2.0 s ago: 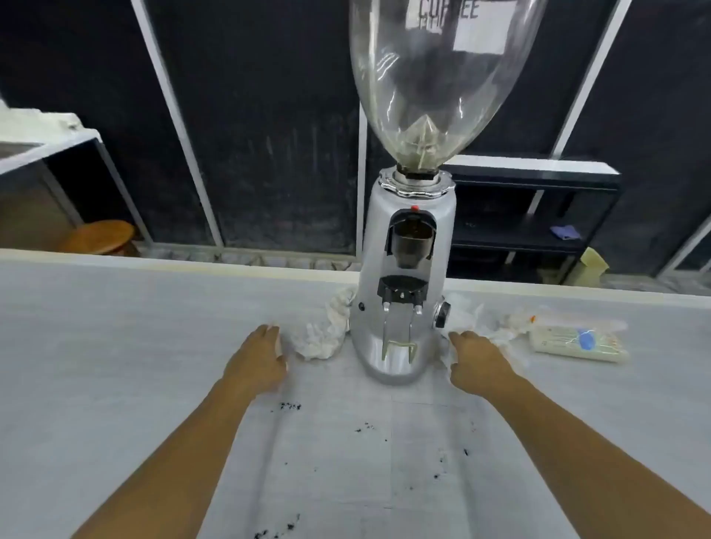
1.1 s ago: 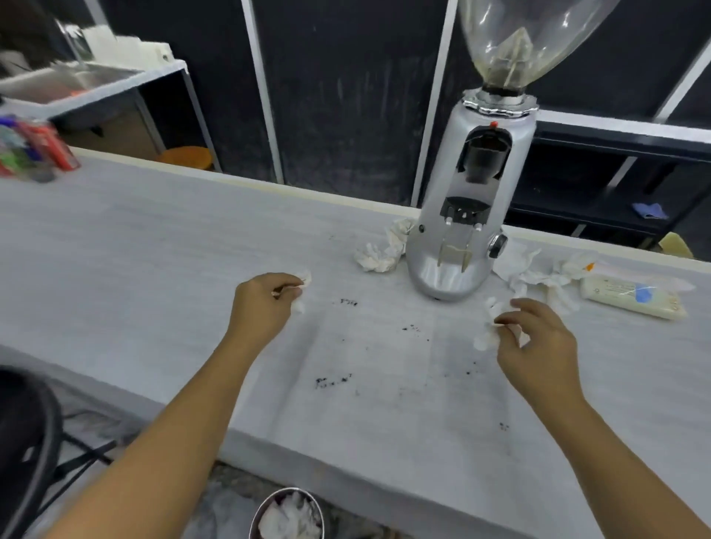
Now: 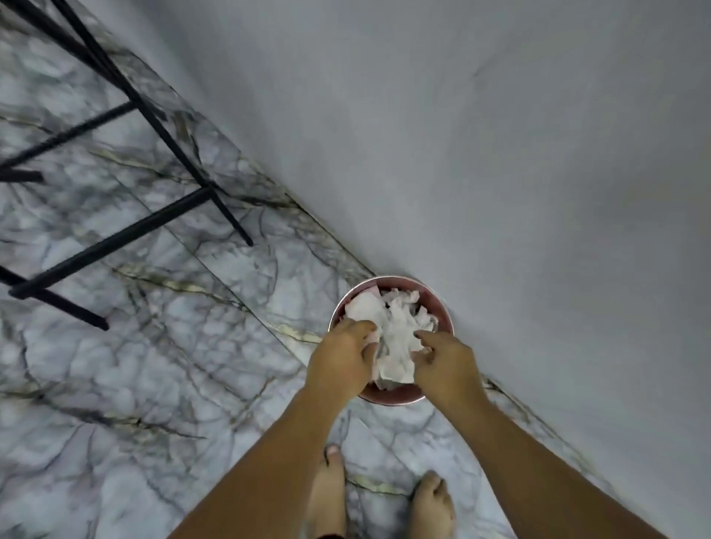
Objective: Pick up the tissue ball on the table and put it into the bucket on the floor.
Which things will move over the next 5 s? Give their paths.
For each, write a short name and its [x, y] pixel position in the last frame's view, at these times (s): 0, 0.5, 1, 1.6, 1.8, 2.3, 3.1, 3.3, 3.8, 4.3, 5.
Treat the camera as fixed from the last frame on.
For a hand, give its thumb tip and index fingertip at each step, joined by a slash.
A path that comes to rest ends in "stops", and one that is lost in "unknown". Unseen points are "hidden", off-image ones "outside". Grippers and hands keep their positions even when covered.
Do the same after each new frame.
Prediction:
left hand: [371, 344]/[373, 329] [399, 383]/[409, 359] unknown
right hand: [417, 356]/[412, 337] [557, 436]/[509, 408] unknown

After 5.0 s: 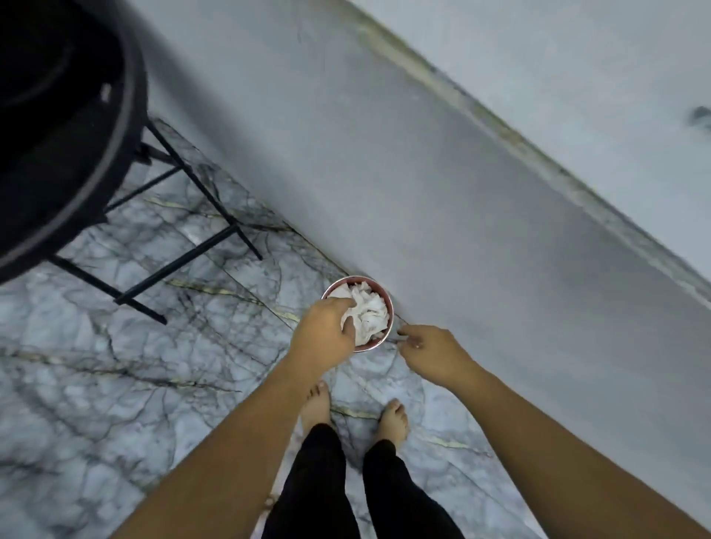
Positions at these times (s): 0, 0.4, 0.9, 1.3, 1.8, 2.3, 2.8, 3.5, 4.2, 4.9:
crumpled white tissue: outside outside outside outside outside outside outside [337, 314] [343, 312] hidden
crumpled white tissue: outside outside outside outside outside outside outside [402, 312] [366, 311] hidden
left hand: [350, 320]/[351, 304] [621, 271]/[646, 237] outside outside outside outside outside [333, 322]/[341, 308] [338, 319]/[342, 296] [488, 355]/[520, 318]
right hand: [406, 343]/[386, 343] outside outside outside outside outside outside [390, 329]/[381, 322] [371, 324]/[367, 312] outside

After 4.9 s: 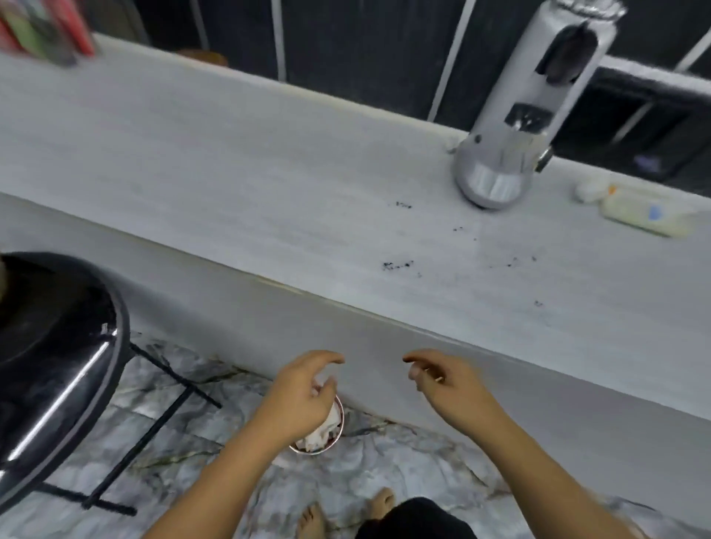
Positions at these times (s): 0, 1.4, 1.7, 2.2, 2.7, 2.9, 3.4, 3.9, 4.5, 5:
crumpled white tissue: [453, 146] hidden [450, 148] [446, 151] [439, 159] [431, 170] [365, 253] [281, 415] hidden hidden
crumpled white tissue: [591, 190] [588, 182] [559, 187] [543, 177] [536, 199] [536, 207] [464, 274] [337, 408] hidden hidden
left hand: [333, 380]/[343, 361] [461, 137]/[469, 138] [450, 143]/[458, 144] [444, 150]/[447, 153] [443, 156]/[447, 151] [436, 167]/[439, 161] [379, 255]/[385, 241] [286, 419]/[289, 402] [305, 424]/[308, 418] [306, 411]/[303, 397]
right hand: [414, 368]/[401, 361] [575, 185]/[583, 173] [569, 190]/[562, 178] [546, 178]/[540, 186] [557, 200]/[546, 199] [558, 212]/[546, 209] [462, 269]/[454, 263] [335, 406]/[326, 396] [336, 420]/[330, 416] [341, 415]/[334, 406]

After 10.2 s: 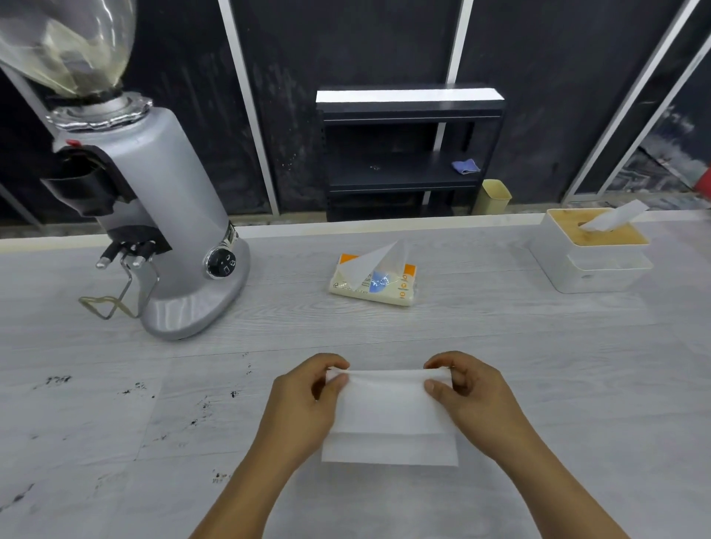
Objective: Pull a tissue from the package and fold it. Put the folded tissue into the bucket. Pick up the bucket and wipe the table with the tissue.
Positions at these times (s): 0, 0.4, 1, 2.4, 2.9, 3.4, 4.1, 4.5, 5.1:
flat white tissue sheet: [390, 416] [389, 407] [362, 414] hidden hidden outside [315, 461] [299, 511] [315, 514]
left hand: [343, 374]/[350, 369] [348, 391]/[352, 365] [337, 402]/[342, 386] outside outside outside outside outside outside
right hand: [428, 383]/[425, 373] [424, 398]/[424, 362] [390, 414]/[386, 372] outside outside outside [351, 441]/[371, 437] [350, 481]/[349, 435] [344, 476]/[364, 428]

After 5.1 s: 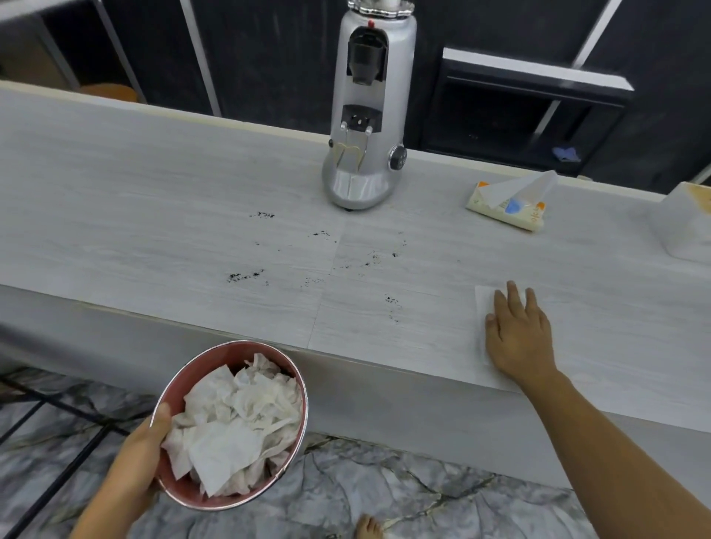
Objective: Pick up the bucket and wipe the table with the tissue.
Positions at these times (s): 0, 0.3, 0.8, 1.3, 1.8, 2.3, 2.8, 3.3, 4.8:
flat white tissue sheet: [494, 311] [504, 292] [402, 237] [368, 256] [344, 266] [308, 226] [251, 203] [210, 224] [382, 276]
small red bucket with metal rim: [230, 425] [227, 422] [228, 424] [227, 423] [215, 423] [204, 419] [198, 419] [194, 418] [207, 419]
left hand: [167, 403]/[194, 416] [162, 397]/[189, 414] [162, 397]/[185, 399] [161, 395]/[184, 398] [149, 398]/[172, 401] [139, 387]/[166, 389] [139, 378]/[163, 379] [136, 371]/[157, 389] [154, 376]/[172, 386]
right hand: [492, 314]/[501, 295] [499, 300]/[513, 282] [408, 243]/[416, 227] [385, 265]/[384, 243] [355, 274]/[372, 252] [320, 233]/[332, 216] [267, 211]/[270, 195] [234, 232]/[229, 216] [392, 288]/[413, 273]

